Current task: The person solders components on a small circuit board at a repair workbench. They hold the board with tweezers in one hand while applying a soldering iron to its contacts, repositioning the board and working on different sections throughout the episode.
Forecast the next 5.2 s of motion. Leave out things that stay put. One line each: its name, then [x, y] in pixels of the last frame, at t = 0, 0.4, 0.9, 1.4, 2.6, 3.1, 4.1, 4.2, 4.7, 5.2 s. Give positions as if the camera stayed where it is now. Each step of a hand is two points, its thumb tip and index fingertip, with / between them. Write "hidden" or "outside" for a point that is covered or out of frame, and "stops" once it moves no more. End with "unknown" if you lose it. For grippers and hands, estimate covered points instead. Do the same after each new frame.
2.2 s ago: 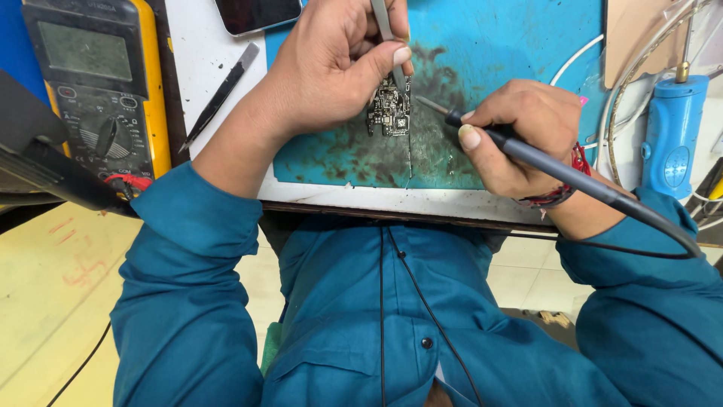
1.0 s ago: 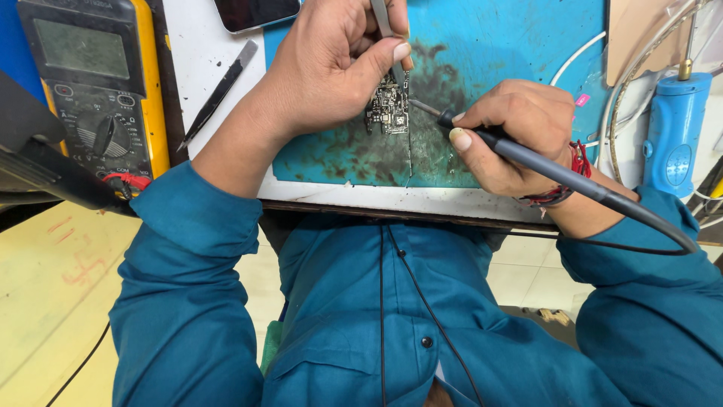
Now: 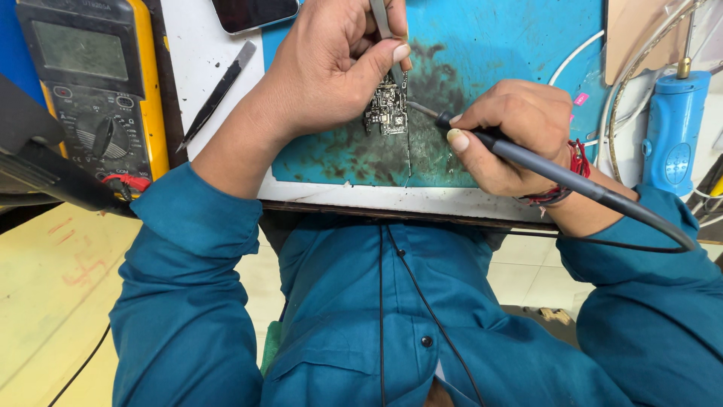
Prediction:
small black circuit board: [386, 105] [387, 107] [386, 107] [388, 104] [402, 79] [405, 70] [415, 79] stops
silver tweezers: [382, 23] [383, 26] [383, 26] [385, 23] outside outside outside outside outside [401, 1]
grey soldering iron: [516, 154] [516, 152] [517, 158] [517, 158] [462, 77] [455, 105] [531, 86] [527, 97] [476, 110] [539, 114]
left hand: [405, 46]/[397, 40] [405, 49]/[400, 33] [406, 46]/[398, 36] [405, 43]/[397, 37] outside/[390, 4] outside outside outside [420, 10]/outside [420, 23]/[417, 10]
right hand: [453, 127]/[466, 122] [452, 128]/[467, 121] [455, 132]/[466, 126] [457, 130]/[467, 127] [412, 112]/[456, 24] [424, 104]/[437, 55] [493, 66]/[524, 16] [482, 66]/[507, 17] [442, 109]/[460, 59] [490, 89]/[500, 78]

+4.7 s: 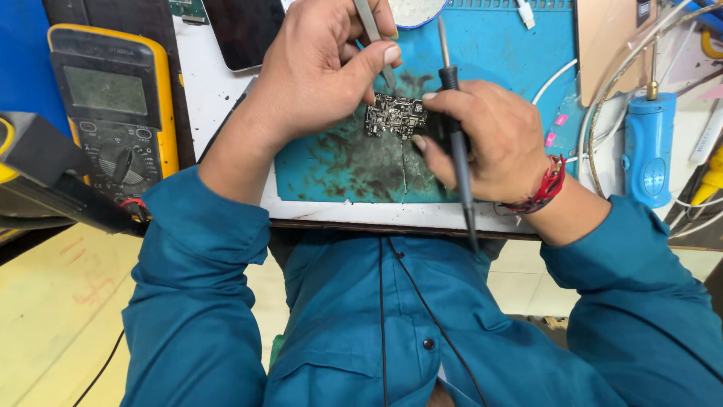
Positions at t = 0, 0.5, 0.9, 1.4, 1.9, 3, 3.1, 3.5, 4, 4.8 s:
silver tweezers: [372, 31] [378, 41] stops
grey soldering iron: [458, 141] [519, 145] [515, 153] [513, 151] [513, 151] [509, 152] stops
left hand: [398, 48]/[388, 34] [398, 60]/[394, 49] [401, 67]/[393, 56] [399, 61]/[395, 50] [400, 60]/[396, 49] [397, 60]/[396, 49] [395, 62]/[393, 50] [397, 60]/[393, 51] [399, 60]/[396, 49] [397, 61]/[391, 56]
right hand: [424, 139]/[438, 94] [470, 120]/[479, 110] [459, 130]/[472, 123] [456, 128]/[472, 120] [456, 128]/[471, 120] [453, 129]/[464, 121] stops

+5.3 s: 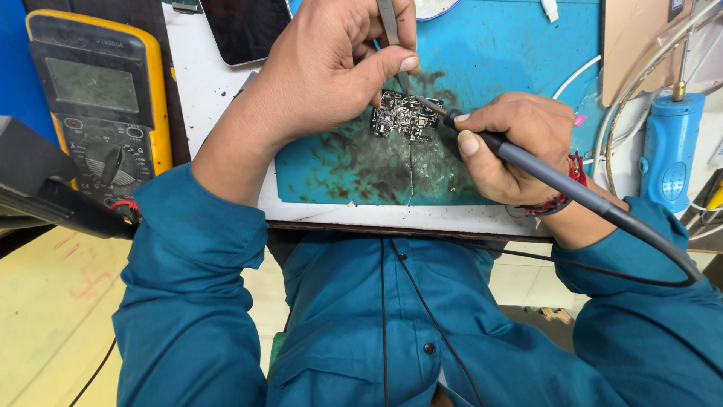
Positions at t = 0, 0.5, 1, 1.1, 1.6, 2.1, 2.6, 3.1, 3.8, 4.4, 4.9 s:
grey soldering iron: [519, 157] [518, 157] [519, 158] [517, 157] [521, 157] [524, 159] [522, 157] [522, 158] [523, 159] [532, 148] [475, 171]
right hand: [462, 131]/[472, 123] [461, 130]/[471, 122] [461, 131]/[469, 124] [460, 130]/[468, 123] [462, 131]/[472, 123] [466, 130]/[478, 125] [465, 130]/[477, 123] [466, 132]/[476, 124] [466, 132]/[475, 124] [485, 114]/[491, 97] [437, 142]/[447, 121]

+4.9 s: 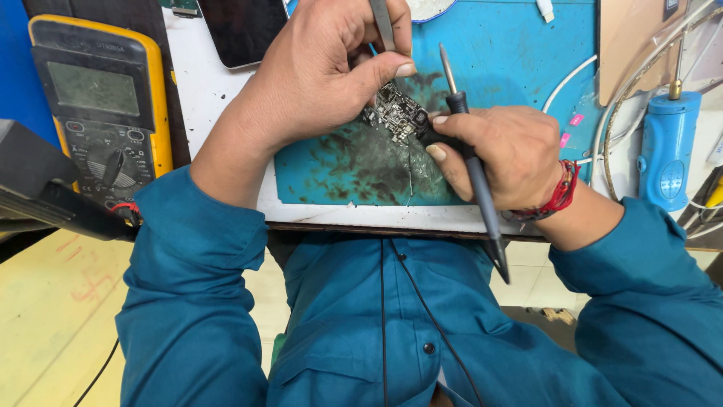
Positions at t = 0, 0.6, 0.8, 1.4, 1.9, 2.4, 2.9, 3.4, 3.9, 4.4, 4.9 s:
grey soldering iron: [474, 170] [524, 161] [520, 170] [520, 172] [518, 170] [518, 168] [519, 168] [524, 171] stops
left hand: [400, 64]/[392, 53] [405, 54]/[398, 51] [409, 55]/[397, 53] [408, 77]/[403, 63] [411, 75]/[398, 67] [410, 75]/[399, 67] [407, 77]/[399, 66] [409, 75]/[402, 64] [408, 78]/[400, 70] stops
right hand: [435, 142]/[445, 120] [473, 132]/[484, 120] [464, 138]/[474, 133] [464, 142]/[472, 135] [460, 140]/[470, 134] [462, 140]/[471, 134] [462, 139]/[472, 133] [470, 140]/[478, 136] stops

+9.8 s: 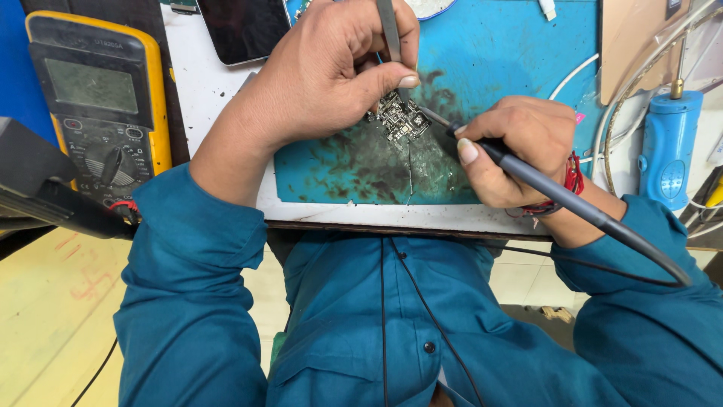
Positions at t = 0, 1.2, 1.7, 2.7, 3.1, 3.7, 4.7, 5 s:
small black circuit board: [399, 115] [402, 100] [393, 101] [399, 95] [399, 95] [400, 102] stops
silver tweezers: [392, 40] [367, 21] [286, 114] [288, 122] [307, 111] [329, 116] [330, 122] [331, 122]
grey soldering iron: [519, 167] [468, 123] [438, 127] [657, 56] [527, 139] [492, 186] stops
left hand: [402, 75]/[400, 61] [395, 63]/[387, 44] [330, 113]/[318, 102] [329, 105]/[318, 63] [356, 107]/[355, 78] [369, 116]/[364, 107] stops
right hand: [465, 138]/[473, 132] [427, 100]/[441, 65] [396, 137]/[414, 80] [673, 15]/outside [477, 115]/[489, 103] [447, 151]/[457, 153] [440, 153]/[452, 153] [440, 153]/[452, 154]

